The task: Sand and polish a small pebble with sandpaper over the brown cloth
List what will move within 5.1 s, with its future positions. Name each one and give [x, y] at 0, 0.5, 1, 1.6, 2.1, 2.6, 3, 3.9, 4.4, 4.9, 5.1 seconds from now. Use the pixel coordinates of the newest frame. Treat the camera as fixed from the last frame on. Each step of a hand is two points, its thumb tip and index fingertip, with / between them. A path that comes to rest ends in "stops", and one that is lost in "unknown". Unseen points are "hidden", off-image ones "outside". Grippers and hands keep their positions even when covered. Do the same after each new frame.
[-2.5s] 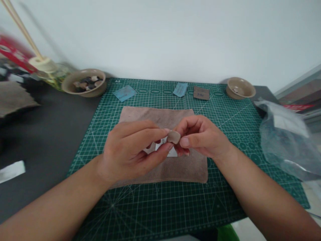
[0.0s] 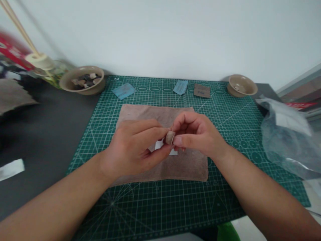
small tan pebble: [170, 138] [168, 133] [168, 133] [169, 130] [168, 132] [150, 112] [146, 109] [153, 115] [154, 116] [155, 116] [153, 111]
white-gray sandpaper square: [167, 146] [167, 146] [167, 146] [167, 146] [167, 146] [167, 146] [166, 144] [161, 139] [159, 141] [161, 141] [165, 140]
brown cloth: [159, 143] [159, 143] [159, 143] [159, 143] [159, 143] [159, 143] [156, 149] [154, 144] [153, 142] stops
left hand: [171, 141]/[166, 143] [170, 137]/[167, 137] [171, 137]/[168, 138] [171, 141]/[172, 134] [169, 142]/[177, 128] [161, 121]/[154, 115] [155, 119]/[152, 107] [159, 124]/[158, 116] [160, 124]/[160, 117] [162, 124]/[159, 118] [162, 119]/[157, 115]
right hand: [171, 145]/[175, 134] [168, 146]/[173, 134] [165, 142]/[170, 141] [170, 137]/[172, 141] [170, 137]/[172, 143] [164, 146]/[166, 122] [166, 157]/[162, 131] [167, 147]/[158, 126] [167, 150]/[155, 131] [165, 149]/[159, 126] [170, 142]/[165, 135]

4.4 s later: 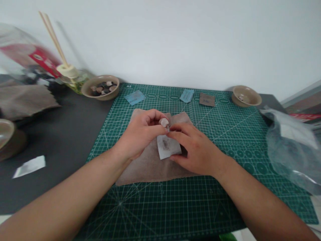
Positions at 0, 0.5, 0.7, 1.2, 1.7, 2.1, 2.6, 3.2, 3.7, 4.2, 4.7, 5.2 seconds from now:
small tan pebble: [164, 123] [165, 123] [164, 118] [173, 136] [174, 139] [177, 137] [180, 140] [179, 141] [178, 143] [174, 143] [180, 140] hidden
white-gray sandpaper square: [169, 146] [171, 147] [175, 145] [188, 133] [187, 135] [192, 141] [198, 144] [198, 144] [196, 143] [189, 139] [203, 145] [189, 140]
left hand: [169, 130]/[169, 123] [172, 131]/[168, 125] [172, 126]/[167, 122] [178, 138]/[167, 144] [177, 141]/[173, 142] [175, 142]/[175, 141] [180, 144]/[182, 137] [179, 145]/[178, 141] [178, 145]/[180, 143] [175, 144]/[173, 147] [179, 145]/[184, 141] [176, 146]/[174, 149]
right hand: [174, 155]/[164, 137] [171, 154]/[168, 132] [177, 147]/[173, 140] [191, 140]/[194, 138] [178, 138]/[185, 144] [180, 139]/[186, 133] [185, 142]/[185, 132] [182, 139]/[187, 140] [180, 141]/[185, 141] [176, 142]/[183, 142] [185, 138]/[192, 137] [176, 145]/[183, 144]

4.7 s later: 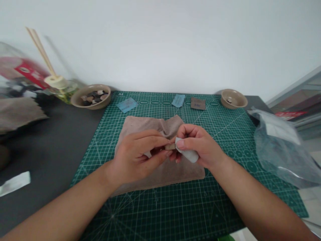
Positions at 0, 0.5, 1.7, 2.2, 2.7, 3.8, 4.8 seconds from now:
small tan pebble: [170, 146] hidden [165, 141] [165, 142] [165, 143] [165, 144] [170, 151]
white-gray sandpaper square: [187, 151] [177, 146] [190, 143] [181, 147] [191, 145] [182, 148] [182, 151]
left hand: [170, 151]/[174, 147] [167, 151]/[166, 154] [165, 145]/[163, 147] [165, 146]/[162, 149] [165, 147]/[163, 149] [165, 147]/[163, 150] [170, 153]/[171, 152]
right hand: [174, 144]/[182, 142] [167, 150]/[174, 149] [192, 145]/[194, 148] [181, 148]/[183, 149] [193, 147]/[197, 149] [185, 148]/[188, 152] [174, 150]/[182, 151]

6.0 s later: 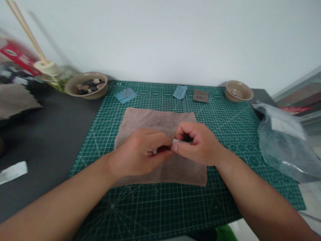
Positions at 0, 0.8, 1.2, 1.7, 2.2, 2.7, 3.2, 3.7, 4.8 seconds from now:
white-gray sandpaper square: [180, 142] [182, 146] [188, 145] [192, 150] [183, 149] [183, 143] [179, 141] [187, 147] [190, 150]
left hand: [171, 150]/[166, 155] [172, 154]/[169, 158] [172, 154]/[175, 150] [172, 150]/[173, 150] [172, 151]/[171, 151] [173, 149]/[174, 147] [169, 144]/[167, 149] [173, 150]/[176, 144] [174, 153]/[176, 148]
right hand: [173, 148]/[182, 147] [172, 154]/[182, 150] [179, 154]/[191, 147] [179, 151]/[188, 148] [168, 152]/[179, 146] [169, 146]/[180, 143] [171, 143]/[177, 143] [174, 148]/[184, 142] [175, 147]/[184, 141]

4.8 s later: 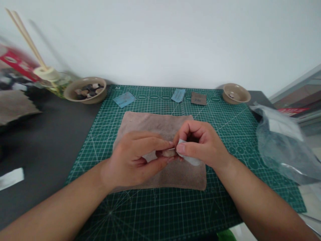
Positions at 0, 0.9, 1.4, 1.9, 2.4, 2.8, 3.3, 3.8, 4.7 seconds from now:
white-gray sandpaper square: [189, 154] [188, 155] [189, 154] [189, 153] [191, 153] [187, 153] [180, 148] [185, 158] [182, 150]
left hand: [173, 157]/[175, 152] [174, 157]/[172, 153] [175, 160]/[173, 154] [175, 158]/[176, 147] [173, 156]/[172, 154] [171, 156]/[170, 156] [168, 154]/[161, 160] [172, 159]/[163, 165] [169, 154]/[161, 163]
right hand: [173, 151]/[182, 145] [173, 153]/[181, 148] [174, 153]/[181, 148] [176, 149]/[183, 145] [178, 148]/[185, 144] [173, 151]/[179, 148] [167, 155]/[171, 152] [169, 159]/[174, 150] [163, 161]/[170, 147]

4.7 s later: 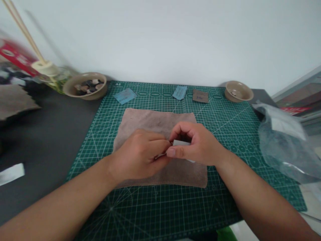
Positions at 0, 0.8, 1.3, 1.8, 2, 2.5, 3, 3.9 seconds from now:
small tan pebble: hidden [170, 152] [164, 134] [166, 138] [167, 136] [171, 135] [179, 132] [174, 141]
white-gray sandpaper square: [183, 147] [187, 144] [173, 141] [174, 149] [175, 150] [176, 150] [176, 150] [175, 154]
left hand: [170, 151]/[162, 161] [178, 162]/[177, 161] [171, 140]/[165, 145] [169, 144]/[161, 151] [169, 141]/[160, 147] [171, 142]/[171, 140] [173, 151]/[177, 137] [163, 140]/[170, 143]
right hand: [164, 158]/[171, 144] [173, 155]/[170, 124] [170, 142]/[172, 136] [173, 144]/[173, 139] [176, 138]/[175, 127] [172, 143]/[174, 136] [180, 135]/[175, 134] [176, 141]/[175, 144]

